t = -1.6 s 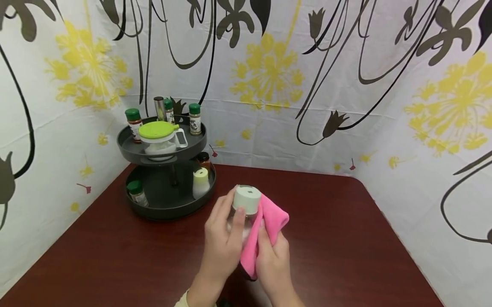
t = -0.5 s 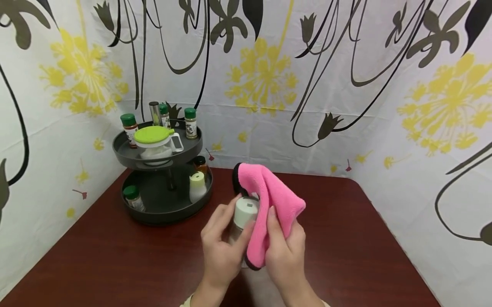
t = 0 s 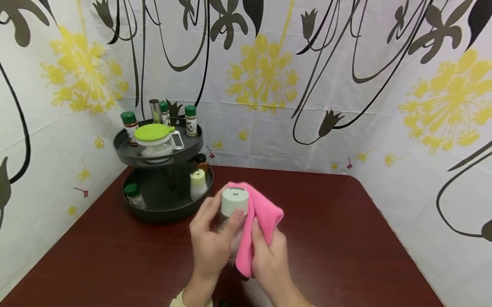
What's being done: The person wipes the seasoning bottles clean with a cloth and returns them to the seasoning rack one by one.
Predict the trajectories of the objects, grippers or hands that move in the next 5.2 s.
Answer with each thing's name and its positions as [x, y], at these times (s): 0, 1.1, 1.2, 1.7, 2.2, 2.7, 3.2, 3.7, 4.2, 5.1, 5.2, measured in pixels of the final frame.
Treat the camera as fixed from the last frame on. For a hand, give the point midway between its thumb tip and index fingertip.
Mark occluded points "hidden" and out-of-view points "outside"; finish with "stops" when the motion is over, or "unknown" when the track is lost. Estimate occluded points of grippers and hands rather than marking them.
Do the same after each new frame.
clear seasoning bottle with pale green cap: [234, 216] [234, 217] [241, 221] [231, 216] [224, 217] [231, 220] [238, 224] [227, 215] [236, 214] [244, 222] [240, 218]
pink cloth with black trim: [259, 222] [262, 222] [266, 207] [258, 218] [254, 225] [260, 216] [262, 199] [256, 234] [264, 224] [272, 199] [268, 214]
left hand: [240, 200] [240, 201] [248, 204] [236, 200] [227, 199] [236, 203] [243, 206] [229, 203] [249, 204] [250, 211] [246, 208]
right hand: [254, 222] [255, 222] [262, 211] [251, 221] [246, 230] [251, 223] [258, 208] [250, 237] [257, 223] [266, 210] [259, 222]

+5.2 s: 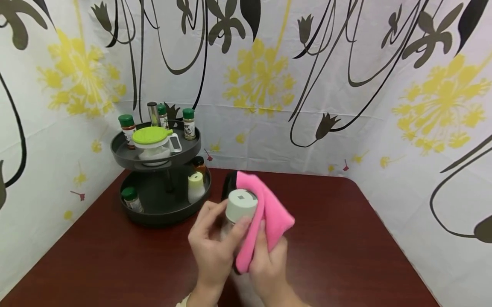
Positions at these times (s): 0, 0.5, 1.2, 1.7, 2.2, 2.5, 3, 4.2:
clear seasoning bottle with pale green cap: [238, 220] [239, 224] [237, 224] [245, 227] [238, 222] [227, 219] [237, 223] [239, 222]
pink cloth with black trim: [267, 215] [265, 194] [266, 215] [273, 204] [268, 207] [255, 233] [265, 229] [265, 230]
left hand: [244, 209] [245, 213] [241, 213] [250, 215] [242, 212] [229, 207] [251, 211] [246, 212]
right hand: [257, 224] [261, 206] [257, 226] [269, 212] [259, 217] [249, 238] [255, 237] [258, 239]

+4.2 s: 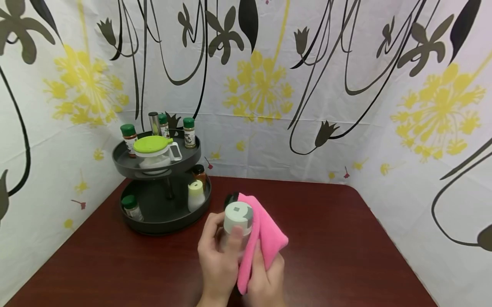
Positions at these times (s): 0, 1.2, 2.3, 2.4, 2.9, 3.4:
pink cloth with black trim: [262, 236] [271, 221] [259, 238] [263, 231] [261, 238] [265, 233]
left hand: [243, 218] [252, 225] [238, 218] [241, 221] [240, 218] [242, 215]
right hand: [255, 245] [266, 230] [253, 244] [257, 235] [256, 247] [256, 239]

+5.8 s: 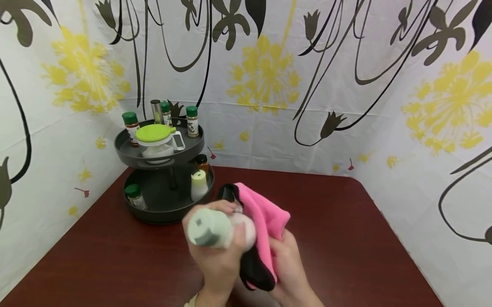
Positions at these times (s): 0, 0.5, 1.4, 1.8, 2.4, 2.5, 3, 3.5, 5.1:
clear seasoning bottle with pale green cap: [221, 230] [218, 230] [226, 234] [218, 227] [215, 222] [223, 229] [225, 228] [225, 226] [223, 210]
pink cloth with black trim: [261, 230] [261, 231] [260, 225] [258, 234] [258, 243] [264, 232] [262, 236] [265, 234] [268, 227]
left hand: [229, 211] [225, 209] [233, 217] [225, 211] [229, 210] [232, 212] [230, 210] [231, 210] [228, 195]
right hand: [257, 229] [257, 230] [258, 225] [262, 221] [264, 222] [266, 218] [264, 222] [270, 221] [272, 213]

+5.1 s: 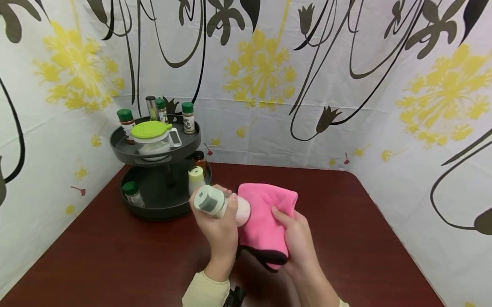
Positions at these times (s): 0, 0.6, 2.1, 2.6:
clear seasoning bottle with pale green cap: [221, 206] [222, 207] [265, 176] hidden
pink cloth with black trim: [266, 222] [256, 233] [315, 235] hidden
left hand: [226, 191] [228, 192] [275, 167] unknown
right hand: [269, 208] [261, 215] [325, 221] unknown

